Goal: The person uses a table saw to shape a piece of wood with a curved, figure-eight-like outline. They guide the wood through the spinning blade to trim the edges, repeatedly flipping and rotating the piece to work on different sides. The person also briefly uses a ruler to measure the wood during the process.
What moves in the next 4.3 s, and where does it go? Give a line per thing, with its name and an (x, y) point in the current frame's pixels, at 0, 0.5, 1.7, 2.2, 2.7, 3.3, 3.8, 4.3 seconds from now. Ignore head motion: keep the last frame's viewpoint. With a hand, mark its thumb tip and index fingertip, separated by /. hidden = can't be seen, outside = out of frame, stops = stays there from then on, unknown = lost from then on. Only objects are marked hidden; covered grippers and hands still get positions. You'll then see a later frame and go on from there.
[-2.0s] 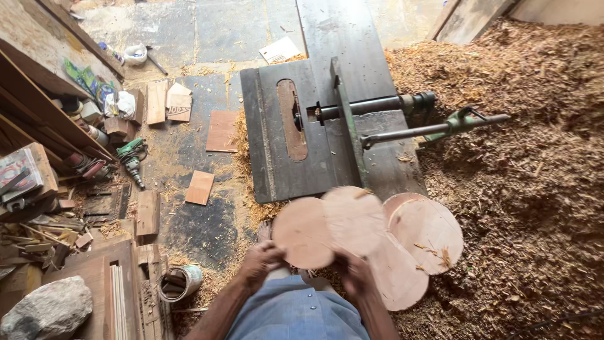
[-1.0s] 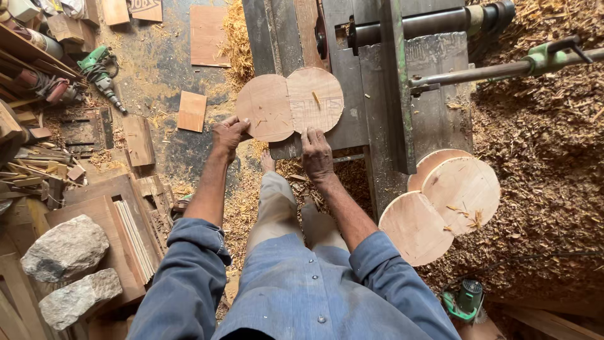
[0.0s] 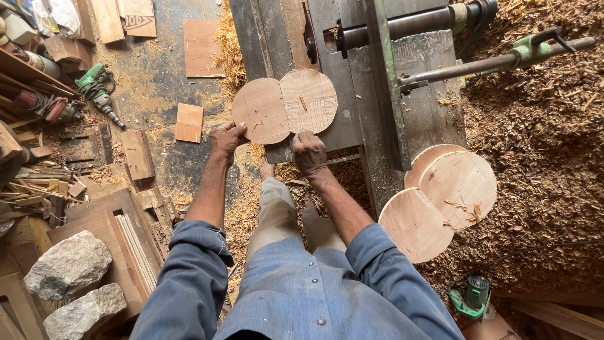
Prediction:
figure-eight wooden workpiece: (284, 106) (282, 101) (279, 84) (276, 70) (273, 60) (273, 71) (356, 110) outside
left hand: (243, 126)/(243, 122) (242, 121)/(243, 118) (238, 105)/(239, 102) (234, 92)/(233, 88) (230, 81)/(230, 79) (245, 114)/(246, 109) (292, 212)/(292, 221) (225, 213)/(224, 211)
right hand: (299, 138)/(299, 140) (299, 136)/(297, 138) (295, 115)/(294, 120) (292, 101)/(290, 105) (289, 93)/(287, 96) (280, 111)/(288, 112) (361, 154)/(371, 159) (351, 51)/(351, 42)

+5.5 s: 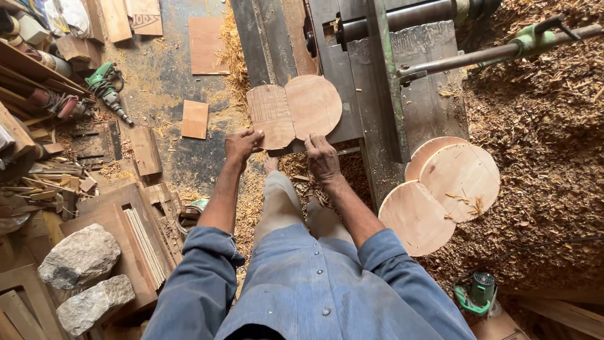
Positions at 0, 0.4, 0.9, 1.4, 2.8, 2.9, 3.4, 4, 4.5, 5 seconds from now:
figure-eight wooden workpiece: (293, 111) (293, 105) (292, 100) (292, 96) stops
left hand: (260, 134)/(257, 132) (260, 127)/(256, 125) (259, 123)/(253, 120) stops
right hand: (312, 146)/(308, 136) (312, 140)/(309, 130) (308, 133)/(307, 127) (305, 131)/(303, 126) (306, 128)/(304, 131) (305, 129)/(304, 131) (304, 132)/(303, 130) (304, 130)/(302, 128) (306, 127)/(303, 128) (307, 125)/(304, 127)

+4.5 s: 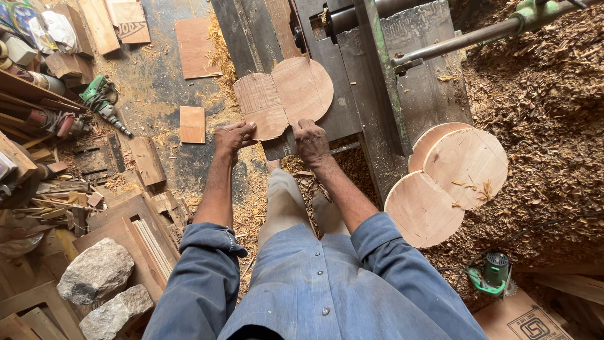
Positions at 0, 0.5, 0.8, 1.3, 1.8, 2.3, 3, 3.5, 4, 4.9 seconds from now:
figure-eight wooden workpiece: (283, 98) (282, 96) (283, 97) (283, 94) (282, 92) (281, 87) (273, 71) (268, 62) (265, 53) (258, 50)
left hand: (252, 126)/(248, 122) (253, 125)/(248, 123) (252, 125)/(248, 121) (252, 122)/(248, 119) (250, 119)/(247, 116) (249, 114)/(247, 111) (242, 98)/(239, 96) (238, 90)/(235, 87) (233, 80)/(231, 78) (235, 86)/(233, 89)
right hand: (301, 129)/(299, 131) (302, 127)/(299, 129) (301, 128)/(299, 129) (301, 128)/(298, 126) (300, 125)/(297, 124) (296, 118)/(295, 120) (288, 101)/(287, 105) (281, 97)/(281, 97) (277, 88)/(277, 90) (279, 89)/(280, 91)

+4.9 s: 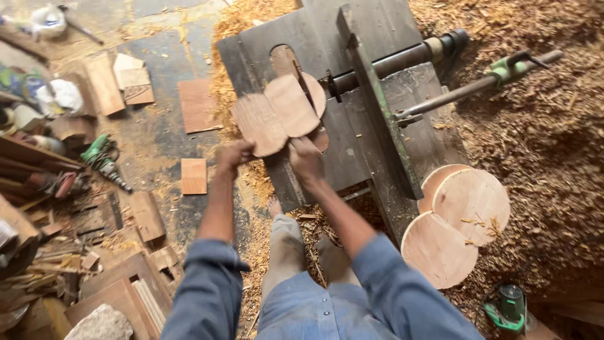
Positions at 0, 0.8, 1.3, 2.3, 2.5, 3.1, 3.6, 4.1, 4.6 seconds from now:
figure-eight wooden workpiece: (276, 115) (341, 111) (347, 194) (313, 185) (310, 178) (308, 168) (303, 148) (298, 134) (297, 127)
curved wood offcut: (317, 94) (307, 79) hidden hidden hidden hidden hidden hidden hidden
left hand: (254, 146)/(252, 148) (292, 265)/(290, 271) (324, 232)/(322, 232) (299, 209)/(300, 209) (298, 203)/(298, 203) (294, 193)/(296, 194) (289, 173)/(290, 174) (284, 160)/(284, 161) (284, 152)/(283, 153)
right hand: (295, 147)/(296, 148) (352, 134)/(356, 132) (380, 228)/(371, 235) (327, 210)/(318, 213) (326, 203)/(317, 205) (321, 193)/(315, 198) (316, 172)/(311, 179) (309, 157)/(307, 165) (303, 153)/(302, 161)

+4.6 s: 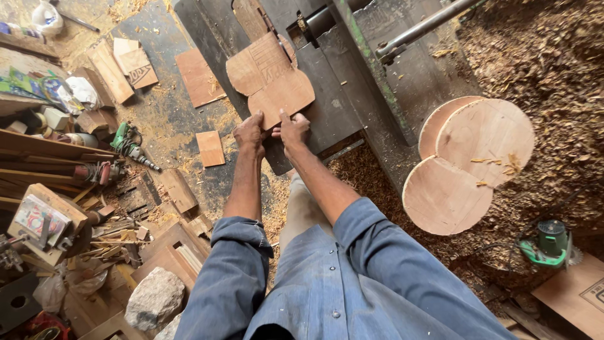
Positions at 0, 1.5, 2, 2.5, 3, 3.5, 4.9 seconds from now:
figure-eight wooden workpiece: (269, 80) (282, 131) (338, 60) (399, 127) (364, 111) (355, 82) (322, 113)
left hand: (260, 112)/(261, 113) (283, 163)/(285, 166) (320, 233)/(319, 228) (302, 279)/(301, 276) (306, 253)/(305, 246) (279, 230)/(277, 223) (313, 189)/(317, 181)
right hand: (282, 110)/(284, 118) (294, 176)/(308, 158) (360, 79)/(367, 74) (413, 119)/(418, 99) (385, 136)/(390, 141) (368, 90)/(372, 88) (340, 144)/(343, 133)

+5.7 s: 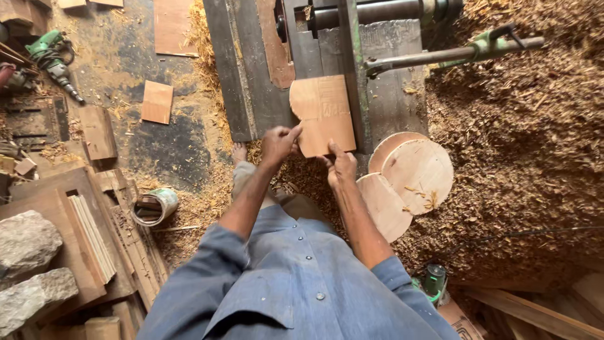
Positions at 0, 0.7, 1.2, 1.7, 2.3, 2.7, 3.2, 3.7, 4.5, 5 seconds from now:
figure-eight wooden workpiece: (323, 115) (321, 85) (318, 61) (321, 58) (265, 74) (289, 166) (301, 185) (320, 125) (325, 90) (323, 63)
left hand: (300, 132)/(298, 138) (299, 119)/(299, 118) (298, 96)/(299, 98) (263, 208)/(262, 215) (239, 234)/(238, 236) (207, 261)/(208, 260) (265, 195)/(270, 186) (297, 147)/(297, 148) (306, 121)/(307, 121) (303, 113)/(306, 120)
right hand: (333, 141)/(333, 143) (331, 109)/(327, 117) (329, 84)/(327, 90) (330, 83)/(327, 88) (275, 97)/(276, 100) (299, 189)/(296, 191) (335, 202)/(324, 205) (330, 151)/(328, 152) (336, 115)/(336, 121) (333, 89)/(331, 95)

